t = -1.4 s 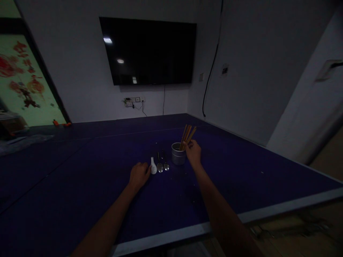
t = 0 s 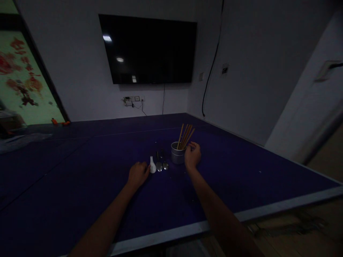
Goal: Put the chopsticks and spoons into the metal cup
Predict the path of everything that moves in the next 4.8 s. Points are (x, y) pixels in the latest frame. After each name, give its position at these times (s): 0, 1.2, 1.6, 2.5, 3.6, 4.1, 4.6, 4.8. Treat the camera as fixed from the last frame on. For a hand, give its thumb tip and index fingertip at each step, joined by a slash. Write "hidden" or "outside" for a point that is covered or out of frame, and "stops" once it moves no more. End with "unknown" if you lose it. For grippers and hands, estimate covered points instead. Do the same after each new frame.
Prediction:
white ceramic spoon: (152, 166) (149, 166) (149, 165) (183, 144) (185, 146) stops
left hand: (149, 167)/(146, 170) (154, 173)/(153, 166) (153, 173)/(154, 166) (157, 171)/(161, 160) (154, 170)/(157, 166) stops
right hand: (190, 146)/(191, 142) (159, 158)/(161, 165) (159, 158)/(161, 165) (186, 143)/(184, 143) (184, 145)/(188, 142) (185, 145)/(185, 142) (190, 145)/(191, 140) (186, 145)/(185, 138)

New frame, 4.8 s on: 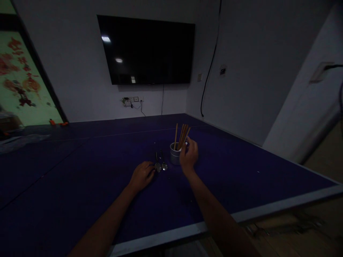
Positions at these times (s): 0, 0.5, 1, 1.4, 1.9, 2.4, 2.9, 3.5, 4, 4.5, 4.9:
metal spoon: (164, 164) hidden hidden hidden (161, 156) (148, 154) (149, 154) (178, 147) stops
left hand: (154, 171)/(156, 169) (154, 171)/(156, 171) (154, 171)/(155, 172) (154, 172)/(155, 173) (154, 171)/(155, 171) (152, 167)/(151, 154) (154, 168)/(155, 154) stops
right hand: (184, 145)/(184, 138) (158, 166)/(162, 166) (162, 166)/(165, 167) (163, 167)/(165, 167) (161, 166)/(164, 164) (156, 168)/(155, 163) (157, 161)/(156, 160) (178, 144)/(176, 145) (177, 147)/(178, 150) (177, 146)/(177, 146) (176, 146)/(176, 144)

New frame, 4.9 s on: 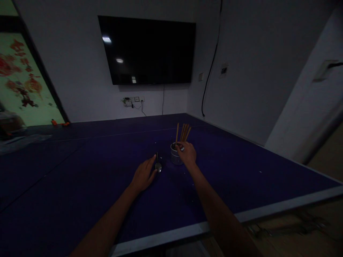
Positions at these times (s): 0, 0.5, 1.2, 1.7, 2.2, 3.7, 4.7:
metal spoon: (158, 164) (158, 164) (159, 163) (154, 158) (148, 154) (182, 147) (183, 149)
left hand: (156, 171)/(156, 156) (156, 171)/(157, 168) (154, 170)/(153, 172) (152, 168)/(153, 162) (153, 167)/(152, 154) (156, 172)/(160, 161) (156, 173)/(160, 163)
right hand: (177, 146)/(177, 144) (162, 155)/(165, 158) (157, 170)/(161, 168) (157, 168)/(158, 163) (154, 168)/(153, 160) (188, 143)/(187, 144) (181, 145)/(182, 146)

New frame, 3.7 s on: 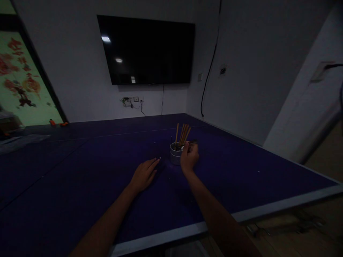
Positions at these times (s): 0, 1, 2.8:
bunch of wooden chopsticks: (184, 138) (184, 138) (204, 136)
metal cup: (176, 154) (176, 154) (196, 148)
left hand: (156, 172)/(160, 161) (156, 173)/(159, 163) (155, 170)/(150, 175)
right hand: (188, 143)/(186, 144) (180, 146)/(181, 146) (188, 148)/(204, 143)

